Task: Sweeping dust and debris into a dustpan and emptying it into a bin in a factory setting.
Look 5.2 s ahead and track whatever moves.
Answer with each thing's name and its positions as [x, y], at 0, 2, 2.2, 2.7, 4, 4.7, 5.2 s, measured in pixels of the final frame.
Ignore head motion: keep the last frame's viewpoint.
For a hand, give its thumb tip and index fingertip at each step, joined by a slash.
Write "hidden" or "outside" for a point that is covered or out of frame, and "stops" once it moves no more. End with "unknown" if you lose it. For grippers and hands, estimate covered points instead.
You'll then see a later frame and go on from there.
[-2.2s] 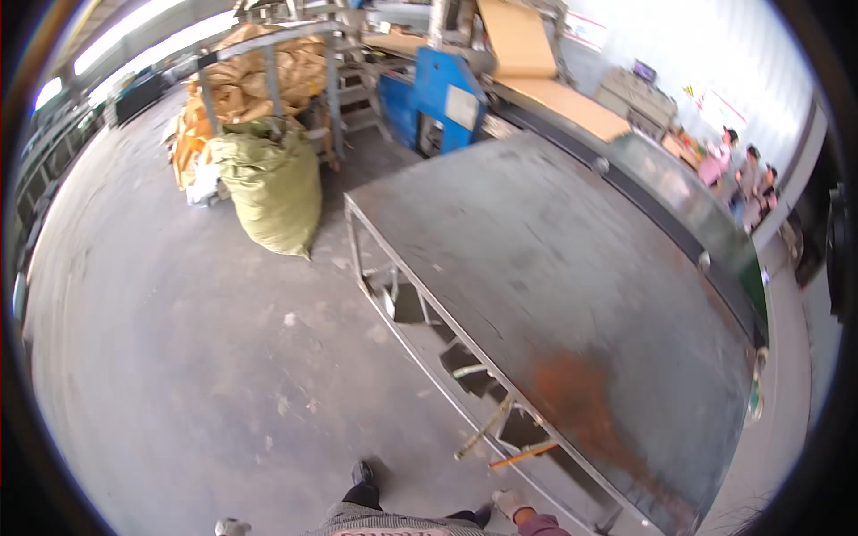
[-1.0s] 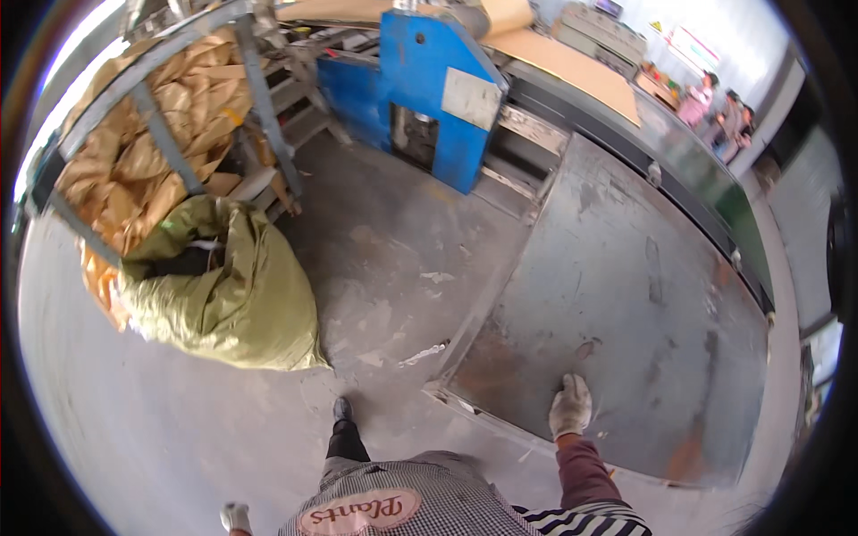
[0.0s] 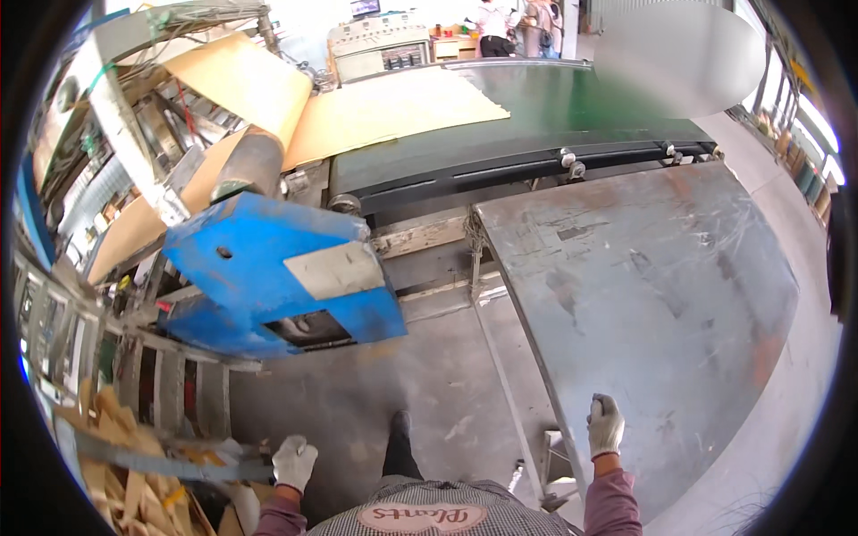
right hand: [595, 404]/[592, 403] [572, 272]/[581, 267] [572, 271]/[583, 265] [564, 270]/[569, 262] outside unknown

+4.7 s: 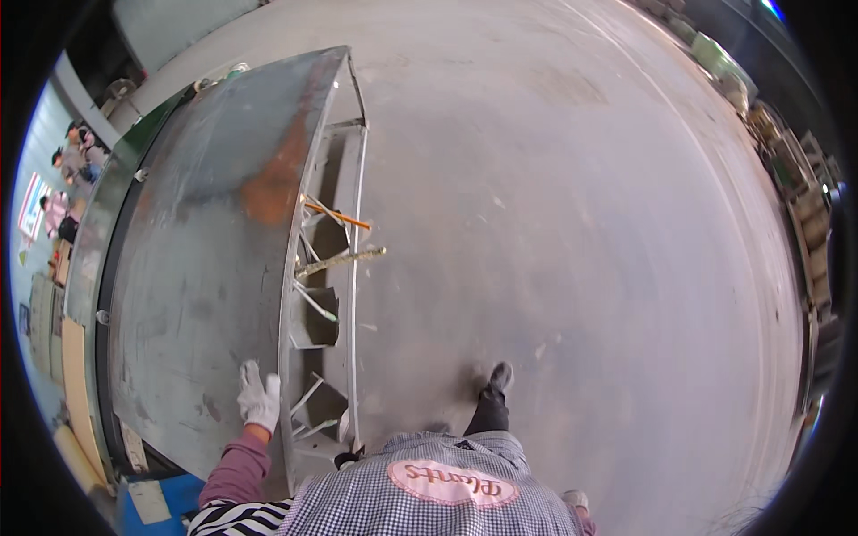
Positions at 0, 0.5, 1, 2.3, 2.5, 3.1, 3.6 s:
straw broom with orange handle: [332, 214] [332, 214] [332, 190] [419, 46] [427, 16] outside outside
left hand: [279, 379]/[257, 361] [268, 256]/[243, 257] [309, 168]/[299, 145] [329, 141]/[305, 152] [332, 94]/[311, 100] [344, 55]/[325, 62] [325, 64]/[318, 74]
right hand: [559, 501]/[566, 497] [491, 193]/[491, 198] [373, 222]/[376, 220] [461, 65]/[463, 70] [452, 39]/[454, 43] [425, 4]/[428, 3] outside

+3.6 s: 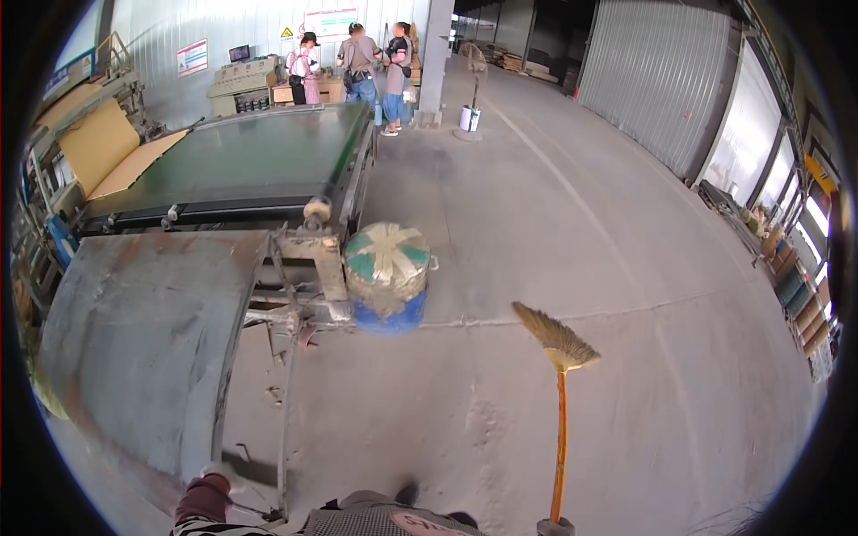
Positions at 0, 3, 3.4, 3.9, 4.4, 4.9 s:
straw broom with orange handle: [560, 381] [293, 221] [277, 219] [292, 202] [307, 198] [373, 184]
right hand: [545, 523]/[546, 528] [311, 222]/[311, 221] [315, 219]/[317, 219] [316, 214]/[317, 212] [362, 191]/[365, 186] [427, 155]/[430, 152]

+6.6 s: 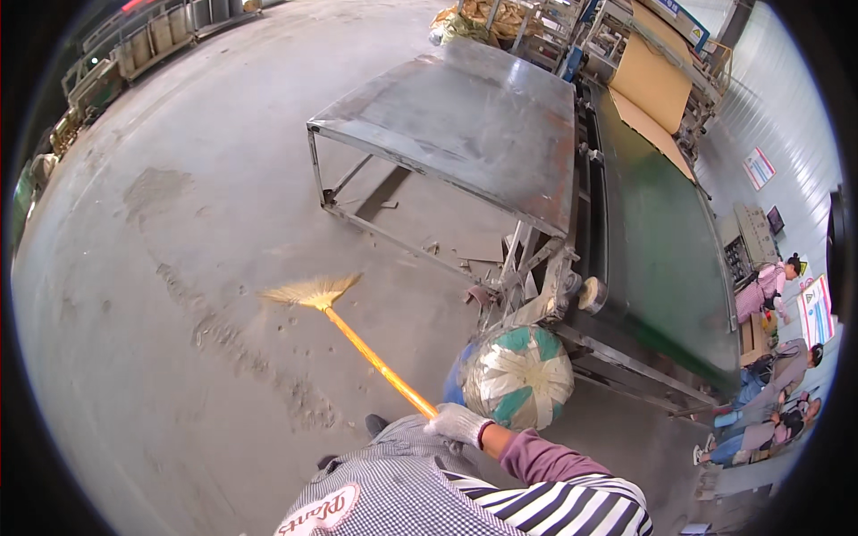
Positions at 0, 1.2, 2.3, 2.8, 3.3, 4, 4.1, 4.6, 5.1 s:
straw broom with orange handle: [341, 324] hidden [425, 182] stops
left hand: [246, 535]/outside [183, 270]/[178, 277] [375, 221]/[388, 218] [427, 232]/[432, 230] [428, 242]/[429, 242] [410, 254]/[404, 250] [411, 253]/[406, 249] [402, 246]/[404, 241] [405, 238]/[410, 237]
right hand: [428, 429]/[438, 430] [319, 179]/[329, 183] [349, 266]/[348, 268] [378, 277]/[379, 281] stops

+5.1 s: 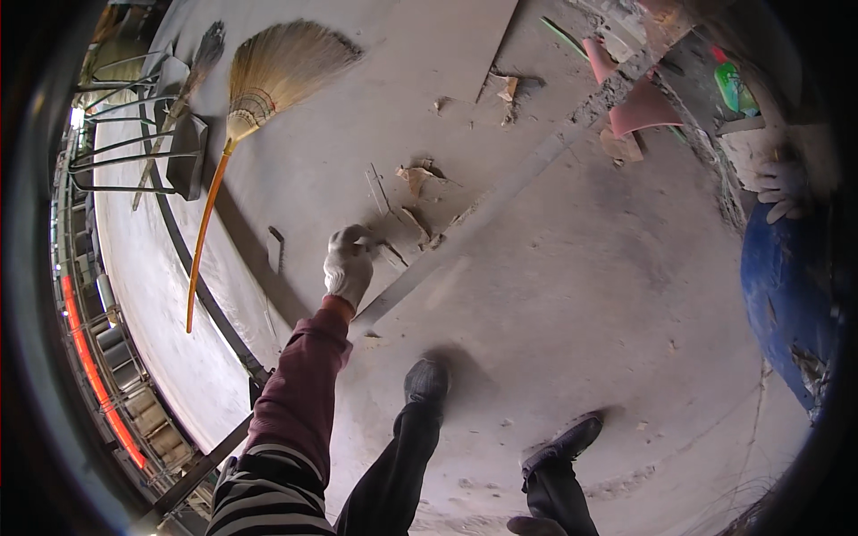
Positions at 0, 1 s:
right hand: outside/[515, 523] outside/[608, 535]

